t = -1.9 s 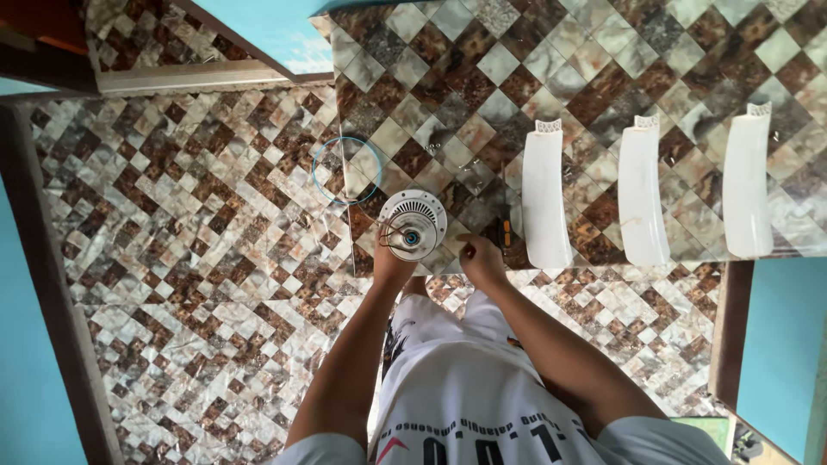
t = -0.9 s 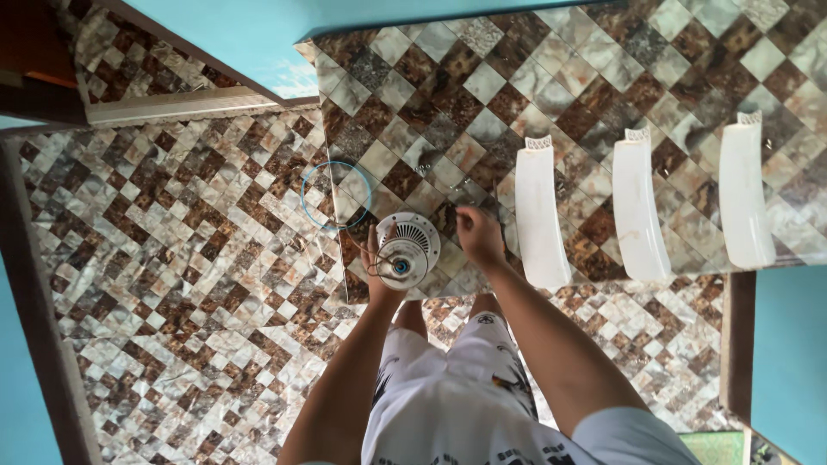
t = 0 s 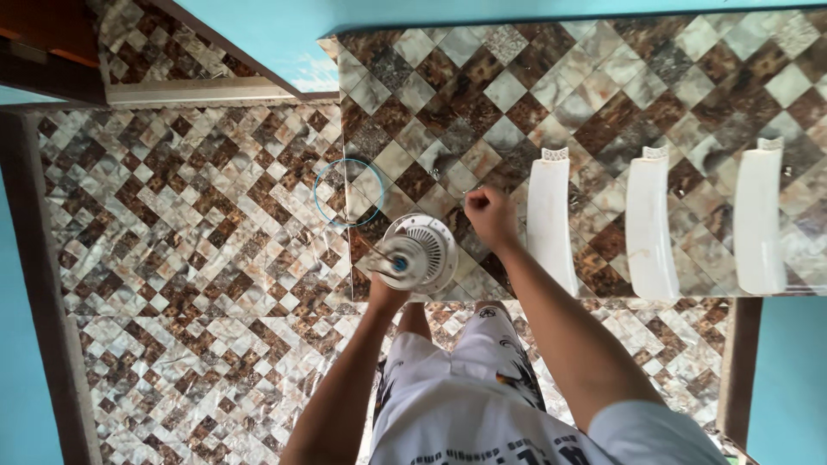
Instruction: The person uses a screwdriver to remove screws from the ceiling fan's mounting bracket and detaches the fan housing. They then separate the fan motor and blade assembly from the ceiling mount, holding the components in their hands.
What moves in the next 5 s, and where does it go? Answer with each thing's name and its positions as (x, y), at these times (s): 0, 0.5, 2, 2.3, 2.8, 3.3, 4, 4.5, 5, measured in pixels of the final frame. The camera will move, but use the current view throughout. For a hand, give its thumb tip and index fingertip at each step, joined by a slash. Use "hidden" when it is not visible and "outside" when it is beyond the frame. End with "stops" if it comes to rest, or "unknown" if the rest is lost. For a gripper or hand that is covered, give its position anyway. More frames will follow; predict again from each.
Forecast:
white ceiling fan motor assembly: (416, 254) (427, 299) (496, 398) (496, 397) (496, 402) (497, 399) (500, 402) (495, 413) (498, 405)
left hand: (420, 267)/(413, 247) (394, 288)/(401, 268) (460, 360)/(507, 348) (456, 358)/(505, 342) (463, 363)/(515, 346) (463, 360)/(515, 342) (466, 358)/(514, 360) (469, 387)/(509, 373) (463, 365)/(523, 357)
right hand: (468, 199)/(472, 195) (543, 298)/(539, 287) (507, 443)/(512, 445) (508, 443)/(513, 442) (508, 423)/(521, 418) (511, 416)/(515, 408) (506, 411)/(498, 404) (509, 433)/(502, 425) (506, 426)/(512, 421)

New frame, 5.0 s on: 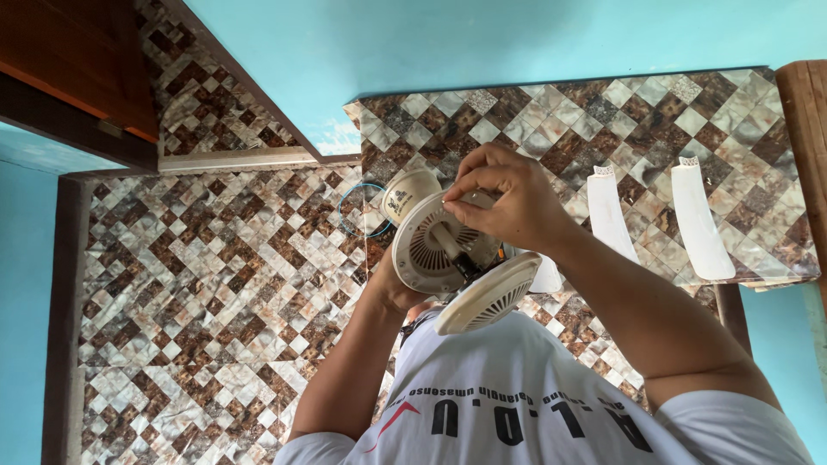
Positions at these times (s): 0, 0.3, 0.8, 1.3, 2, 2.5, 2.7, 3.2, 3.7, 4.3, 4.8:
white ceiling fan motor assembly: (454, 251) (452, 248) (454, 246) (454, 247) (458, 252) (457, 251) (460, 250) (470, 235) stops
left hand: (425, 212)/(465, 213) (426, 214)/(457, 214) (426, 211)/(458, 212) (427, 215)/(455, 213) (434, 222)/(459, 221) (437, 220)/(469, 219) (435, 209)/(473, 216) (417, 191)/(458, 195) (433, 166)/(404, 151) (440, 163)/(401, 155) (435, 173)/(398, 170)
right hand: (447, 209)/(448, 196) (455, 208)/(456, 197) (462, 204)/(463, 193) (460, 205)/(462, 194) (465, 214)/(461, 202) (466, 209)/(463, 201) (470, 215)/(468, 205) (493, 199)/(487, 186) (489, 211)/(484, 199) (491, 210)/(490, 196) (486, 211)/(479, 198)

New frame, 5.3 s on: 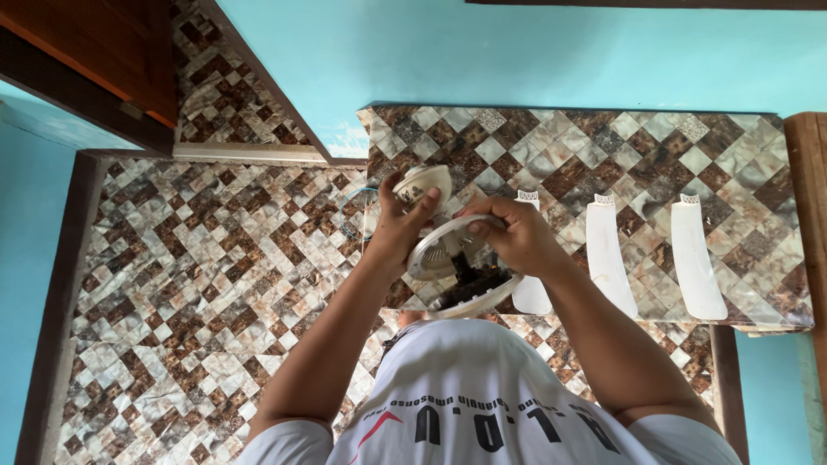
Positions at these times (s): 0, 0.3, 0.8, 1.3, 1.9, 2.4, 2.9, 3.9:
left hand: (433, 189)/(399, 172) (461, 222)/(452, 186) (466, 218)/(468, 192) (445, 210)/(444, 191) (428, 221)/(430, 205) (428, 217)/(430, 200) (428, 209)/(426, 204) (429, 210)/(422, 207)
right hand: (471, 227)/(465, 217) (484, 215)/(476, 207) (479, 215)/(475, 199) (488, 218)/(484, 190) (475, 209)/(469, 201) (475, 204)/(469, 198) (473, 205)/(466, 197) (469, 206)/(463, 201)

